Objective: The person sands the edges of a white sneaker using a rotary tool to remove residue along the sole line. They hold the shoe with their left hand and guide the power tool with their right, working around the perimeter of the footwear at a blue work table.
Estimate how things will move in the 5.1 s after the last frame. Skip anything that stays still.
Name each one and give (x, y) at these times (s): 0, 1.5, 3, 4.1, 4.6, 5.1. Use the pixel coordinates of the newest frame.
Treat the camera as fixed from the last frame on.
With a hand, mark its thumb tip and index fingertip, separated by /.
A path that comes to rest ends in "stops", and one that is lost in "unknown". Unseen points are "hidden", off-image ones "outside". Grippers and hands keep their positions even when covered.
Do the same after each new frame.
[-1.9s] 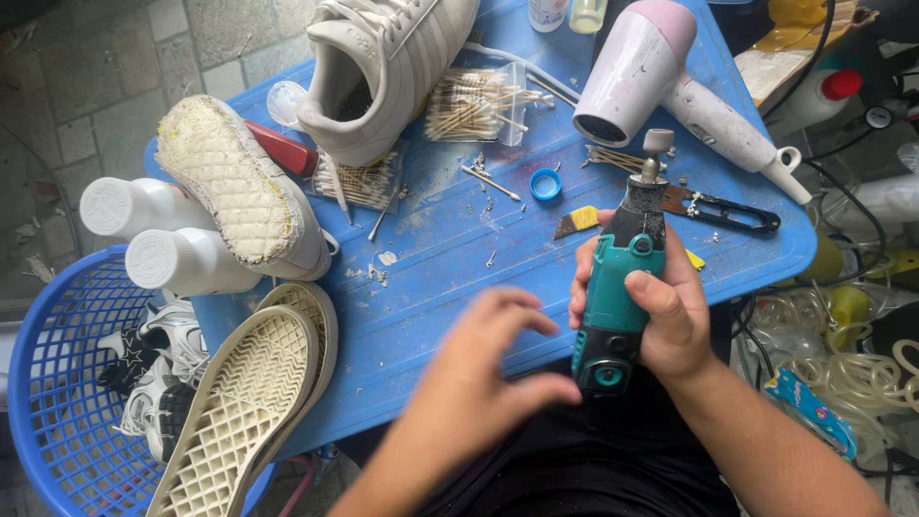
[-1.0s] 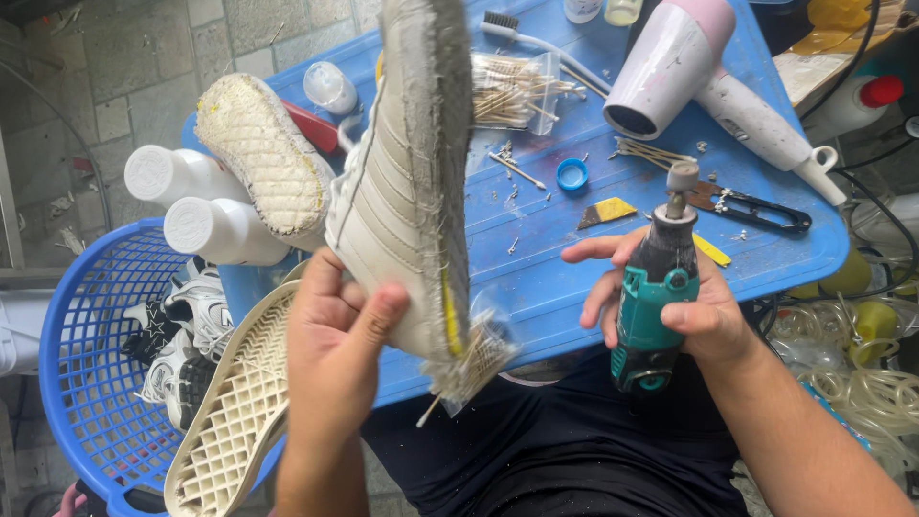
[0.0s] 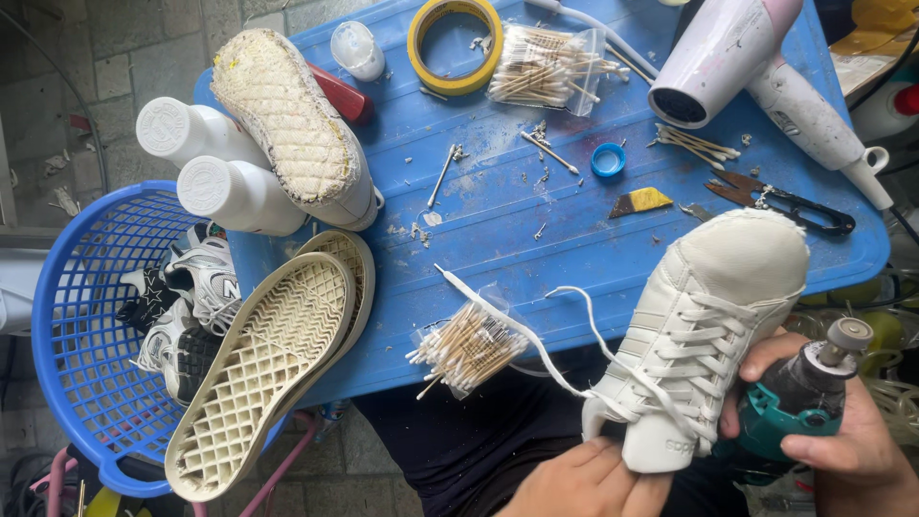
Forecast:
white sneaker with beige stripes: (696, 337) (664, 282) (540, 258) (535, 272) (535, 255) (534, 246)
teal and black rotary tool: (787, 402) (786, 409) (678, 395) (681, 348) (680, 332) (679, 330)
left hand: (638, 480)/(654, 458) (584, 424)/(627, 380) (590, 353)/(612, 275) (537, 356)/(556, 274) (541, 350)/(565, 258) (570, 338)/(595, 232)
right hand: (797, 442)/(751, 369) (814, 454)/(746, 380) (693, 440)/(636, 379) (667, 378)/(661, 313) (668, 358)/(661, 289) (673, 359)/(660, 292)

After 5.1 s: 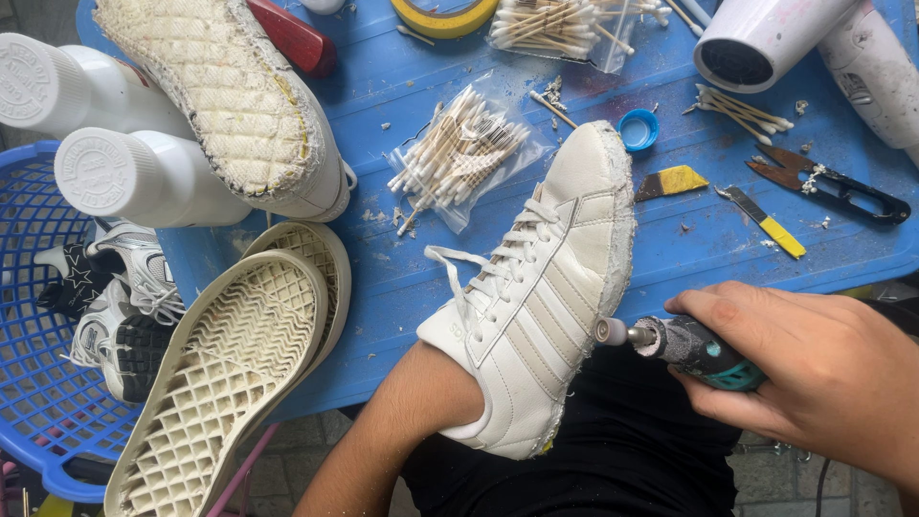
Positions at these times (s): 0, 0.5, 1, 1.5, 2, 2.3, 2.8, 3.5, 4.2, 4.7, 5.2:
teal and black rotary tool: (696, 352) (698, 344) (700, 341) (696, 355) (697, 347) (697, 350) (715, 396) (667, 369) (667, 370) (674, 363) (647, 385)
left hand: (577, 382)/(614, 258) (581, 367)/(613, 234) (586, 352)/(602, 228) (570, 364)/(596, 244) (580, 367)/(605, 236) (540, 373)/(559, 278) (518, 363)/(533, 276) (514, 363)/(534, 278) (513, 361)/(533, 281) (516, 361)/(538, 284) (518, 360)/(540, 287)
right hand: (687, 384)/(677, 307) (689, 379)/(680, 298) (687, 379)/(680, 296) (687, 386)/(676, 309) (690, 386)/(679, 306) (689, 388)/(681, 310) (687, 437)/(699, 341) (649, 402)/(656, 321) (653, 403)/(655, 326) (655, 400)/(660, 320) (625, 415)/(628, 344)

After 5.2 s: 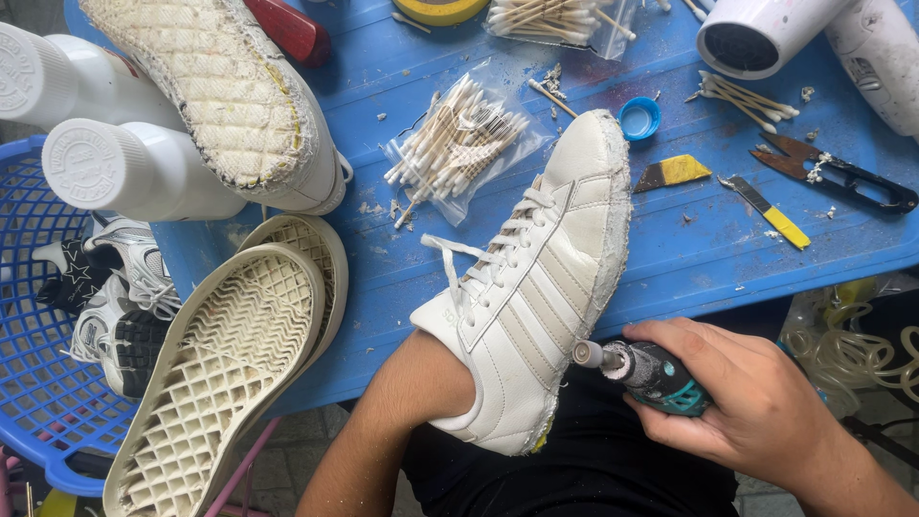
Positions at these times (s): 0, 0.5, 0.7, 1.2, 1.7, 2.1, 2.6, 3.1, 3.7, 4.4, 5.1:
teal and black rotary tool: (655, 375) (653, 374) (655, 371) (654, 372) (648, 380) (659, 365) (659, 365) (660, 370) (649, 383) (648, 384) (642, 392)
right hand: (632, 405)/(635, 333) (628, 402)/(632, 331) (631, 402)/(633, 330) (636, 399)/(639, 328) (638, 402)/(633, 335) (642, 392)/(643, 321) (640, 387)/(644, 318) (644, 392)/(644, 323) (636, 408)/(631, 340) (635, 408)/(628, 340) (633, 417)/(621, 351)

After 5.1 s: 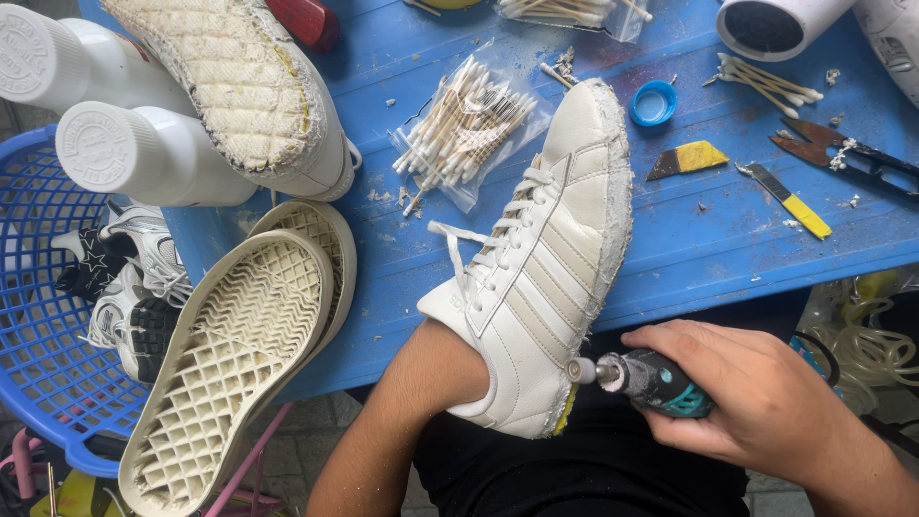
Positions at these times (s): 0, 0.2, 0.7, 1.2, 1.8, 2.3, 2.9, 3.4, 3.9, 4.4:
white sneaker with beige stripes: hidden hidden hidden (527, 258) (509, 245) stops
teal and black rotary tool: (653, 383) (679, 384) (697, 382) (713, 383) (673, 377) (651, 368) (649, 367) (649, 365) (643, 381) (644, 373)
right hand: (644, 409)/(632, 342) (657, 410)/(649, 336) (672, 415)/(661, 338) (687, 416)/(698, 328) (665, 415)/(649, 328) (645, 399)/(631, 317) (645, 400)/(631, 315) (645, 399)/(632, 316) (640, 411)/(622, 331) (640, 405)/(623, 325)

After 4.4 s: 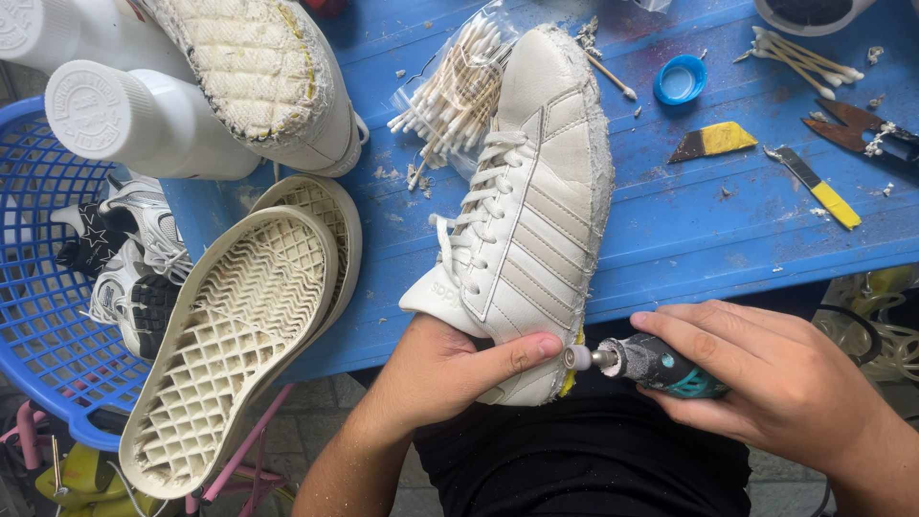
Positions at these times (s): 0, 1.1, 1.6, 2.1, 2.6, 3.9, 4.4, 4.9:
white sneaker with beige stripes: (528, 223) (514, 181) (518, 186) stops
teal and black rotary tool: (661, 366) (674, 389) (649, 361) (647, 348) (648, 348) (637, 356) stops
left hand: (550, 349)/(555, 290) (525, 300)/(535, 240) (514, 302)/(528, 242) (517, 302)/(534, 255) (520, 303)/(535, 256) (520, 302)/(535, 254) stops
right hand: (654, 399)/(641, 316) (645, 430)/(640, 348) (627, 389)/(639, 321) (630, 379)/(647, 301) (628, 375)/(643, 303) (625, 389)/(638, 312) stops

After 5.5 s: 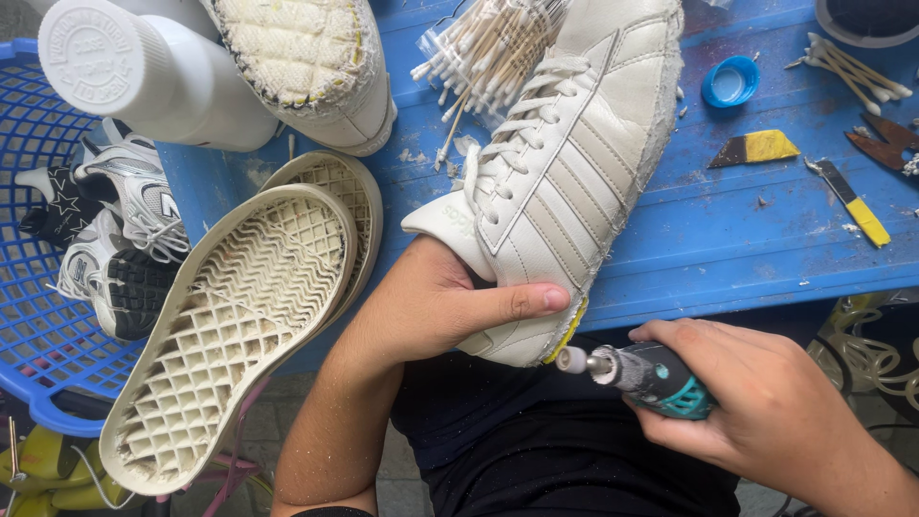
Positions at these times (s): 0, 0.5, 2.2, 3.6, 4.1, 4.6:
white sneaker with beige stripes: (560, 177) (537, 175) (574, 172) (568, 170) (558, 163) (588, 176)
teal and black rotary tool: (649, 379) (690, 377) (669, 366) (666, 382) (718, 382) (734, 387)
left hand: (559, 299)/(563, 232) (517, 334)/(521, 286) (541, 319)/(553, 288) (540, 320)/(544, 286) (554, 345)/(541, 303) (595, 317)/(566, 302)
right hand: (640, 412)/(649, 333) (665, 417)/(686, 332) (662, 403)/(665, 313) (658, 421)/(658, 331) (689, 423)/(699, 319) (708, 430)/(722, 312)

